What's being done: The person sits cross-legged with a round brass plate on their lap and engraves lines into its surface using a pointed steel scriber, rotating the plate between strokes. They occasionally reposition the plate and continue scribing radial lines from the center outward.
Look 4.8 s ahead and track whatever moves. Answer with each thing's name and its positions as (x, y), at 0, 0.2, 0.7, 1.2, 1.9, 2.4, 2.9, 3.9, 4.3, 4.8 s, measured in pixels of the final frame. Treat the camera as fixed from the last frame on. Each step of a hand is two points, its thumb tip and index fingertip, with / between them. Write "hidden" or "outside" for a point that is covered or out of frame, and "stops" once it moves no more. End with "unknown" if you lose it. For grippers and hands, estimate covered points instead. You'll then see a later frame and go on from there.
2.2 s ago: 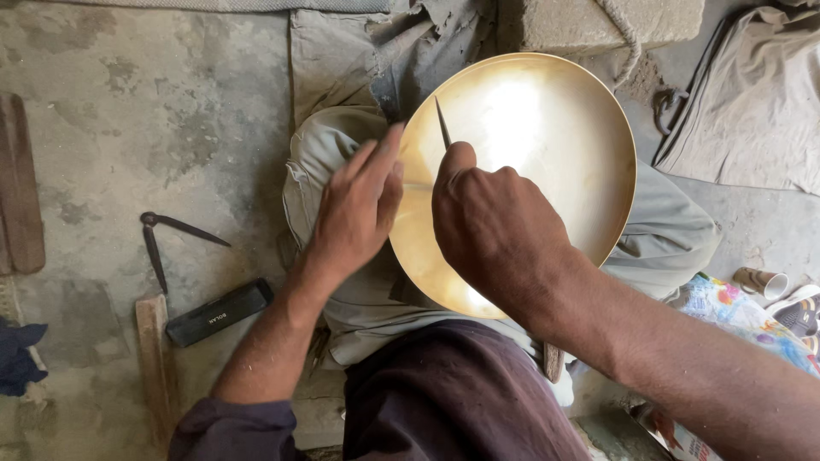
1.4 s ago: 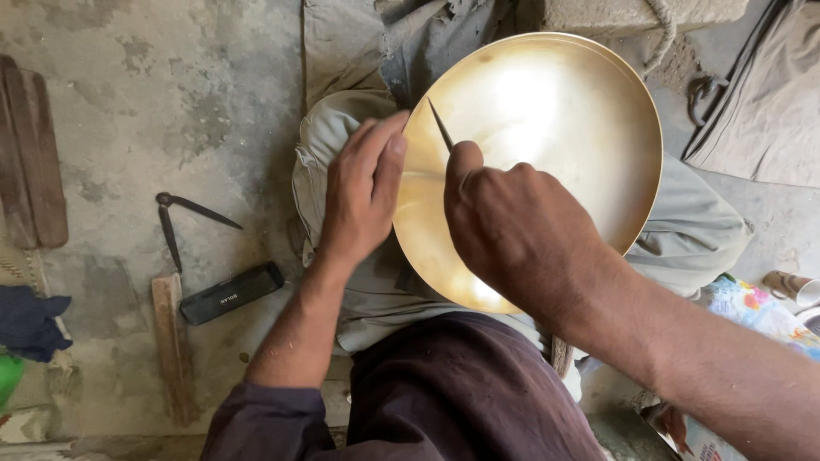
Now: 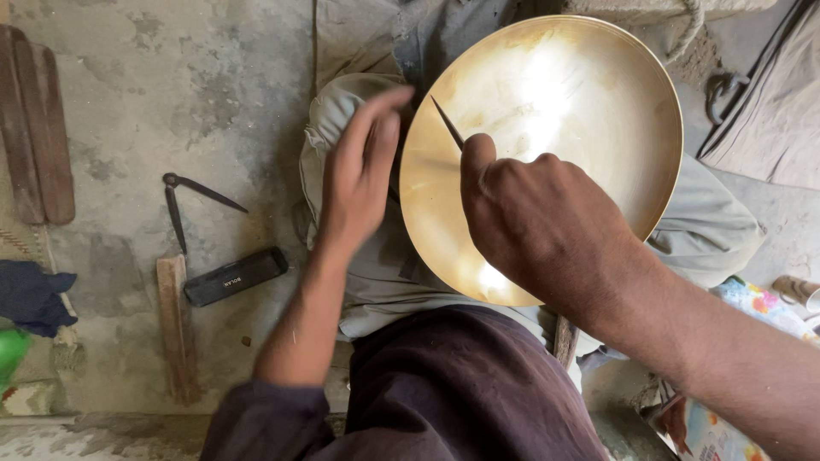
pointed steel divider scriber: (464, 149) (463, 153) (448, 175) (455, 178) (450, 181) (445, 196) (447, 196) (447, 225) (445, 240) (448, 231)
left hand: (395, 110)/(411, 81) (407, 230)/(409, 194) (469, 54)/(495, 44) (412, 228)/(422, 206) (415, 106)/(431, 78) (402, 158)/(406, 121) (407, 109)/(418, 81) (442, 78)/(464, 48) (484, 40)/(474, 46) (409, 245)/(395, 208)
right hand: (487, 177)/(502, 177) (492, 198)/(503, 162) (475, 206)/(492, 214) (493, 209)/(501, 219) (495, 218)/(508, 212) (487, 230)/(500, 235) (495, 224)/(502, 224) (489, 254)/(502, 257) (491, 256)/(500, 259) (492, 256)/(507, 255)

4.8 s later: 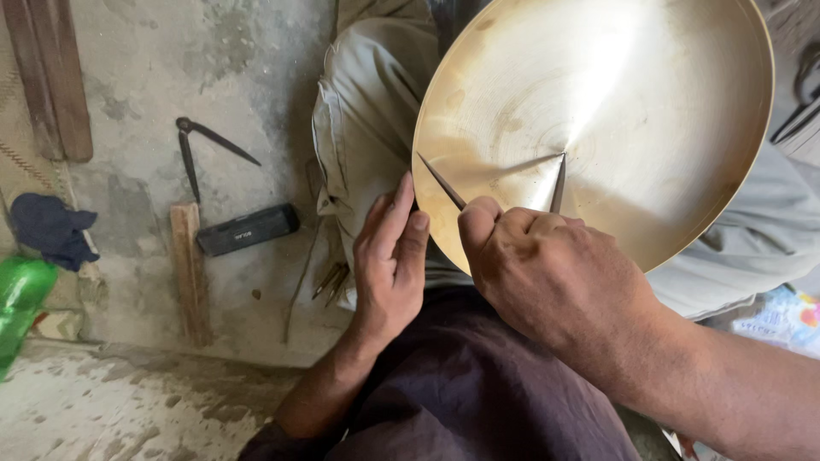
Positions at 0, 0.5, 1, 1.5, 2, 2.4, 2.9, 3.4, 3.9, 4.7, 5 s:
pointed steel divider scriber: (464, 206) (464, 187) (574, 43) (508, 103) (504, 102) (496, 115) (478, 163) (520, 172) (627, 140) (524, 149) (470, 151)
left hand: (420, 217)/(409, 176) (413, 90)/(431, 50) (444, 237)/(421, 185) (436, 207)/(423, 151) (449, 92)/(483, 31) (484, 66)/outside (506, 40)/outside (431, 85)/(430, 31) (442, 64)/(444, 20) (474, 228)/(467, 205) (452, 231)/(439, 220)
right hand: (509, 238)/(526, 238) (509, 213)/(522, 211) (564, 74)/(590, 127) (538, 166)/(541, 178) (523, 162)/(538, 176) (512, 168)/(532, 184) (508, 206)/(522, 216) (553, 234)/(564, 182) (620, 141)/(630, 125) (458, 165)/(517, 165) (434, 170)/(492, 173)

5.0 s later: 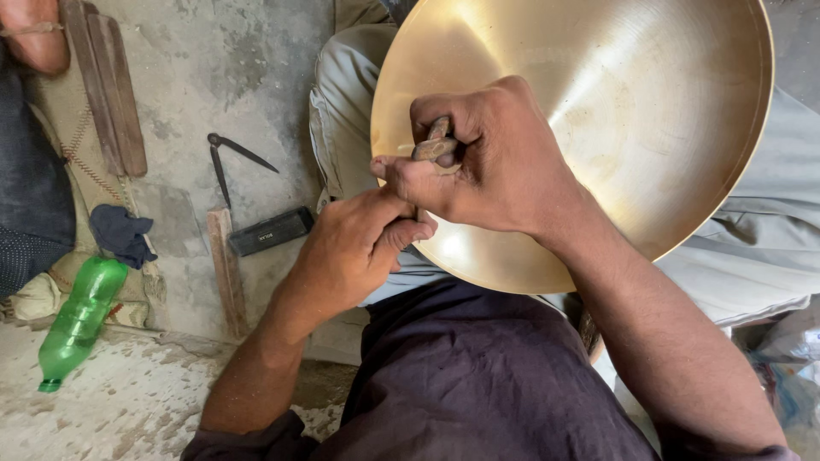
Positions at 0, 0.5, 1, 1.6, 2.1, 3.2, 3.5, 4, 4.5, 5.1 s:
round brass plate: (571, 122) (571, 122) (571, 122) (571, 122) (571, 122) (549, 124) (556, 132) (572, 137) (564, 138) (536, 130)
pointed steel divider scriber: (436, 146) (426, 146) (425, 159) (421, 163) (466, 122) (550, 122) (521, 56) (502, 64) (489, 95) (602, 36)
left hand: (429, 226)/(418, 216) (426, 229)/(419, 216) (428, 237)/(422, 211) (421, 239)/(419, 214) (409, 182)/(396, 153) (401, 168)/(376, 126) (419, 174)/(392, 127) (441, 188)/(425, 149) (429, 173)/(414, 123) (414, 119)/(398, 66)
right hand: (388, 167)/(451, 167) (410, 161)/(449, 172) (399, 163)/(443, 174) (393, 165)/(447, 172) (396, 141)/(469, 142) (571, 186)/(613, 164) (516, 82)/(553, 111) (494, 107)/(522, 129) (498, 143)/(510, 155) (589, 59)/(613, 58)

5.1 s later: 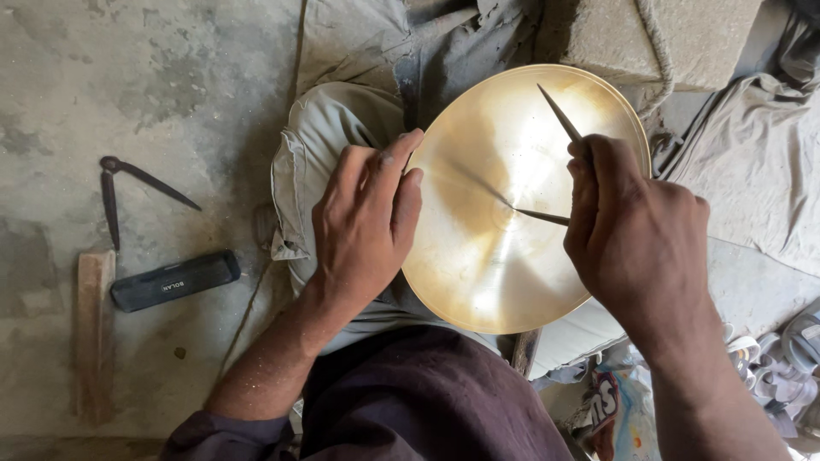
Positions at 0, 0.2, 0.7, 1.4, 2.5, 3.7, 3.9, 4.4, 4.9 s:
pointed steel divider scriber: (578, 142) (577, 136) (576, 127) (531, 124) (568, 127) (567, 114) (553, 121) (509, 137) (494, 148)
left hand: (415, 177)/(410, 131) (417, 167)/(408, 120) (416, 170)/(414, 134) (416, 176)/(415, 135) (527, 257)/(528, 141) (553, 212)/(552, 99) (447, 198)/(406, 139) (416, 188)/(409, 160) (425, 157)/(421, 128)
right hand: (573, 157)/(581, 157) (572, 156)/(577, 149) (570, 139)/(576, 150) (526, 148)/(527, 165) (566, 144)/(568, 156) (564, 128)/(569, 167) (557, 139)/(552, 152) (506, 176)/(527, 137) (504, 192)/(512, 165)

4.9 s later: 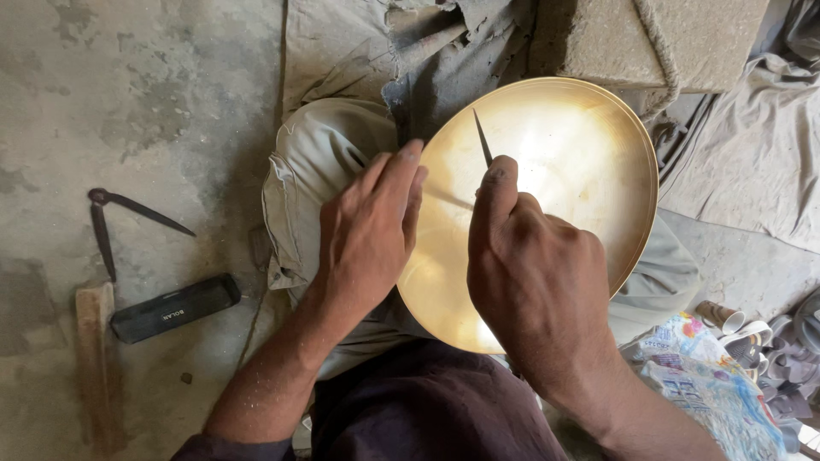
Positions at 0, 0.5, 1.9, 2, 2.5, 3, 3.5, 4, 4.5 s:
round brass plate: (527, 214) (526, 215) (533, 204) (534, 203) (531, 202) (531, 202) (534, 202) stops
pointed steel divider scriber: (491, 165) (497, 165) (489, 174) (483, 177) (475, 180) (478, 180) (476, 182) (470, 183) (462, 193)
left hand: (419, 175)/(414, 145) (393, 248)/(382, 204) (401, 247)/(392, 203) (399, 231)/(396, 184) (421, 149)/(439, 115) (455, 82)/(482, 69) (393, 213)/(396, 178) (412, 152)/(428, 131) (450, 94)/(477, 80)
right hand: (503, 210)/(511, 182) (505, 199)/(514, 171) (500, 210)/(509, 173) (502, 214)/(505, 188) (495, 230)/(499, 178) (506, 226)/(505, 184) (494, 225)/(501, 187) (484, 243)/(492, 176) (483, 244)/(482, 189)

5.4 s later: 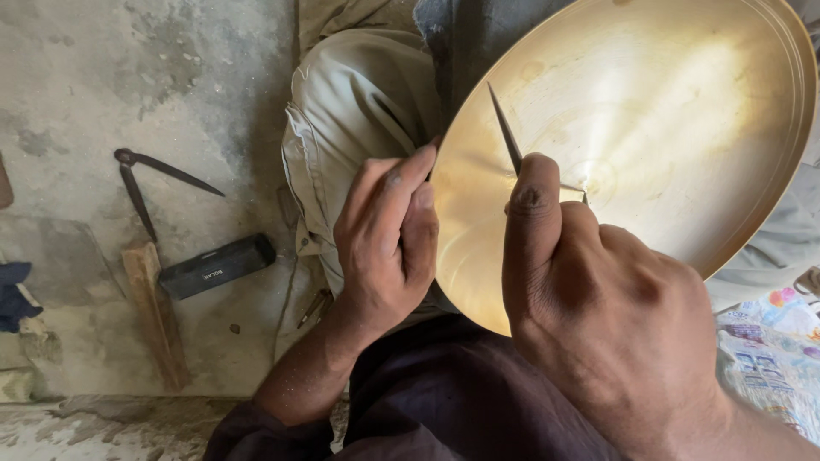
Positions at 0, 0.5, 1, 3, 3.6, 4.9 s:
pointed steel divider scriber: (520, 169) (499, 179) (505, 179) (486, 202) (484, 204) (469, 221)
left hand: (423, 194)/(423, 152) (471, 71)/(489, 46) (526, 16)/(520, 7) (489, 27)/(498, 20) (419, 214)/(419, 166) unknown
right hand: (542, 233)/(553, 154) (542, 238)/(531, 167) (539, 232)/(537, 163) (531, 251)/(515, 185) (536, 248)/(515, 191) (520, 270)/(492, 201)

